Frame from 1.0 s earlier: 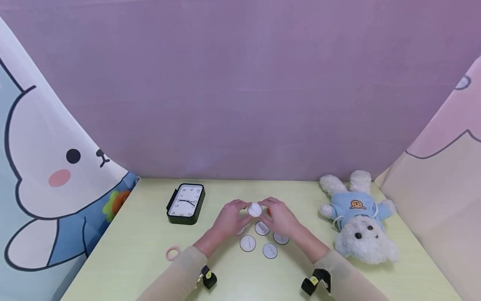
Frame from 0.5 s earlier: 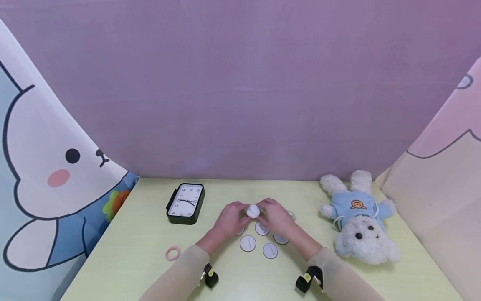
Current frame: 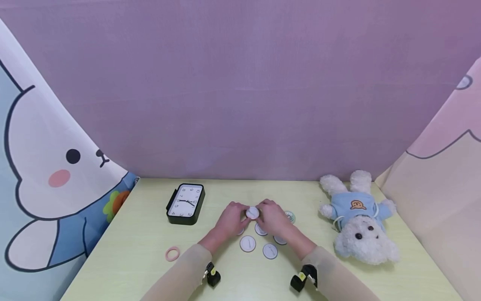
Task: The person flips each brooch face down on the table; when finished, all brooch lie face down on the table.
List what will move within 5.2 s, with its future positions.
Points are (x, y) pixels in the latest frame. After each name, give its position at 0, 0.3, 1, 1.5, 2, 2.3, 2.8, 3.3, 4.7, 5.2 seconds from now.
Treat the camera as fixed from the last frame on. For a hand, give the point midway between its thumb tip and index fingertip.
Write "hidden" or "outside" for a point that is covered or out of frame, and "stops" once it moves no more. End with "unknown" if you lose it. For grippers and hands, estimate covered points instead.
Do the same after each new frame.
round orange brooch with white back: hidden hidden (274, 210) (272, 209) (271, 198) (270, 192) (273, 191) (272, 195) (270, 211) (272, 210)
left hand: (249, 214) (248, 214) (266, 208) (270, 210) (267, 198) (266, 191) (267, 191) (267, 197) (267, 212) (276, 210)
right hand: (255, 215) (256, 215) (275, 211) (274, 212) (271, 200) (272, 194) (276, 189) (274, 195) (272, 213) (289, 207)

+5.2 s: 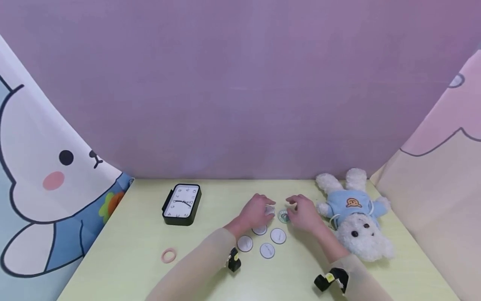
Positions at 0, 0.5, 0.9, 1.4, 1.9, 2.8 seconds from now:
round green brooch with white back: (284, 216) (285, 216) (286, 213) (286, 203) (286, 204) (285, 210)
left hand: (273, 209) (282, 216) (283, 212) (282, 200) (281, 204) (282, 211)
right hand: (286, 206) (289, 219) (288, 213) (289, 205) (289, 204) (288, 212)

